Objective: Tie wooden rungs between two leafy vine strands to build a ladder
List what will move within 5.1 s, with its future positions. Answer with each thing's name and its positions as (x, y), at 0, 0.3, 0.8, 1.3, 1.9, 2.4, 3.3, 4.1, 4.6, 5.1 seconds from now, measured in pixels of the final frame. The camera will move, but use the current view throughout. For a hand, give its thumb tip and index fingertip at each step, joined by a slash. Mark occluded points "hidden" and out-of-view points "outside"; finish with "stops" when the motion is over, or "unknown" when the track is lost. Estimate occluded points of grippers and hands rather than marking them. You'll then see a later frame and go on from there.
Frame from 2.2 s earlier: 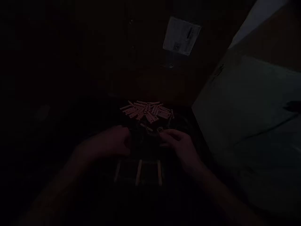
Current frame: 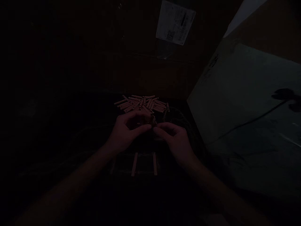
wooden rung: (159, 139) (158, 140) (158, 143) (159, 142) (161, 141) (164, 143) (167, 148) hidden hidden hidden
thin green vine strand: (154, 123) (152, 121) (152, 124) (150, 125) (149, 124) (140, 121) (130, 118) (122, 124) (146, 132) (146, 133)
left hand: (154, 126)/(151, 119) (148, 121)/(148, 120) (150, 128)/(151, 128) (147, 128)/(145, 129) (137, 125)/(134, 126) (124, 116)/(119, 118) (103, 106)/(96, 108) unknown
right hand: (153, 129)/(154, 129) (153, 129)/(154, 129) (152, 131)/(153, 129) (153, 130)/(153, 129) (157, 128)/(157, 127) (162, 130)/(160, 129) (164, 136)/(163, 134) (152, 136)/(154, 137) (149, 136)/(150, 135) (149, 136)/(147, 134)

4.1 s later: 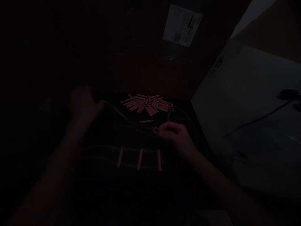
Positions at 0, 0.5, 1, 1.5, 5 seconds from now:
thin green vine strand: (129, 121) (152, 129) (152, 130) (148, 127) (118, 126)
right hand: (158, 133)/(159, 134) (154, 133)/(155, 132) (154, 132)/(152, 131) (157, 129)/(156, 131) unknown

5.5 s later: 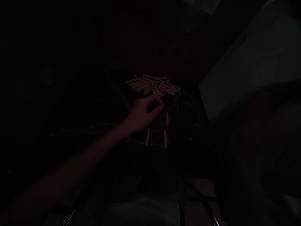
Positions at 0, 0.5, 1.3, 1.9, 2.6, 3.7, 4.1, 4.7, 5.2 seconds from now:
thin green vine strand: (111, 102) (111, 102) (111, 102) (160, 124) (161, 123) (157, 123) (157, 124) stops
left hand: (162, 108)/(162, 107) (158, 115)/(158, 110) (152, 111)/(155, 112) (156, 124)/(155, 125) (155, 123)/(154, 124) (148, 123)/(149, 124) (147, 124)/(148, 125) (148, 125)/(148, 126) (147, 127)/(146, 126)

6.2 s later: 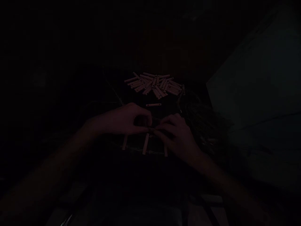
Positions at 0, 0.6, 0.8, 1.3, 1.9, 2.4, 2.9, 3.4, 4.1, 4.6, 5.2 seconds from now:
thin green vine strand: (151, 129) (153, 123) (155, 121) (161, 119) (159, 121) (162, 122) (160, 120) (160, 120) (157, 117) (142, 100) (142, 108)
left hand: (150, 130)/(150, 129) (151, 116)/(152, 116) (153, 118)/(160, 111) (159, 117)/(159, 115) (160, 122)/(162, 122) (163, 124)/(164, 119) (162, 124)/(161, 118) (162, 123)/(158, 117) (157, 109)/(156, 110) (145, 94)/(153, 97) (126, 103)/(117, 99)
right hand: (156, 131)/(155, 131) (159, 130)/(157, 131) (161, 127)/(159, 128) (164, 124)/(163, 125) (161, 126)/(159, 124) (164, 125)/(161, 123) (164, 125)/(160, 124) (161, 126)/(162, 123) (163, 125)/(164, 124) (165, 124)/(165, 125) (166, 124)/(166, 126)

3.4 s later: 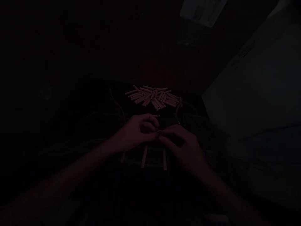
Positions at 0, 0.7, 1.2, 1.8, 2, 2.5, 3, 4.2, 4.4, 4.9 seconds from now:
thin green vine strand: (159, 132) (156, 129) (142, 113) (142, 120) (140, 120) (155, 133) (157, 134) (158, 132) stops
left hand: (162, 135)/(157, 129) (156, 122)/(155, 122) (145, 109)/(152, 110) (126, 114)/(118, 111) (122, 116)/(122, 114) (152, 135)/(155, 130) (156, 139)/(156, 135) (159, 137)/(157, 129) (159, 136)/(156, 128) (160, 133)/(160, 132)

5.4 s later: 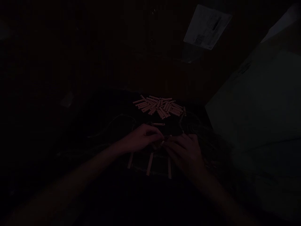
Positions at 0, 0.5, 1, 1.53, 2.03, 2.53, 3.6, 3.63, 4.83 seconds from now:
thin green vine strand: (161, 144) (164, 142) (161, 138) (160, 132) (158, 132) (150, 127) (162, 138) (162, 138) (163, 143)
left hand: (165, 137)/(165, 141) (166, 142)/(164, 141) (161, 127)/(158, 128) (152, 118)/(151, 118) (152, 116)/(151, 116) (140, 104)/(138, 104) (158, 128)/(161, 130) (158, 127)/(161, 128) (161, 138)/(161, 140)
right hand: (167, 144)/(164, 144) (167, 144)/(165, 146) (166, 146)/(165, 147) (168, 145)/(169, 146) (165, 148)/(165, 148) (160, 152)/(160, 153) (165, 146)/(166, 148) stops

